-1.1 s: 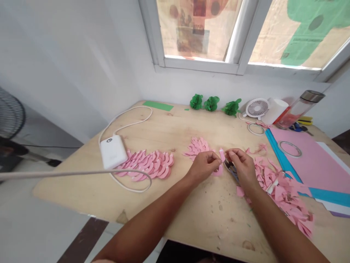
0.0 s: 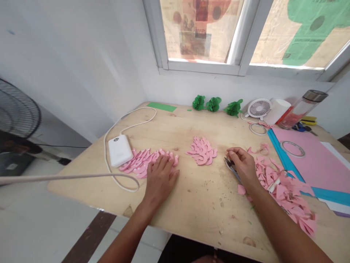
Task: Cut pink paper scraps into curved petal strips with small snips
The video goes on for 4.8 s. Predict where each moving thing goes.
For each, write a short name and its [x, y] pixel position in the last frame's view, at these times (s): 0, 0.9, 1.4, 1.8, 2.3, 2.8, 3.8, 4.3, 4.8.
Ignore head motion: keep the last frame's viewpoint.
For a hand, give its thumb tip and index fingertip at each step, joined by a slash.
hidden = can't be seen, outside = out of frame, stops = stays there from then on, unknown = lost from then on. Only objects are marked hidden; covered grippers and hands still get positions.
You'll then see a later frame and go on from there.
curved pink paper petal: hidden hidden hidden hidden hidden [230, 149] [224, 153] [222, 156] [222, 163]
left hand: [174, 170]/[176, 161] [179, 168]/[181, 160] [199, 167]/[203, 166] [200, 166]/[204, 166] [202, 155]/[205, 150] [231, 165]/[237, 163] [221, 152]/[220, 150] [220, 152]/[219, 153] [219, 153]/[215, 154]
right hand: [230, 152]/[227, 152] [230, 153]/[227, 153] [229, 153]/[226, 153] [230, 153]/[226, 153] [229, 153]/[224, 153] [231, 151]/[225, 148] [226, 153]/[220, 154] [221, 158]/[219, 163] [240, 150]/[235, 151]

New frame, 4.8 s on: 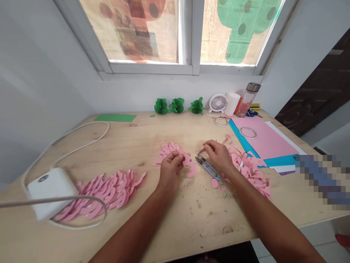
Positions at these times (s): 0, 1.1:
left hand: [185, 156]/[181, 158] [192, 160]/[186, 160]
right hand: [206, 147]/[202, 148] [205, 156]/[207, 161]

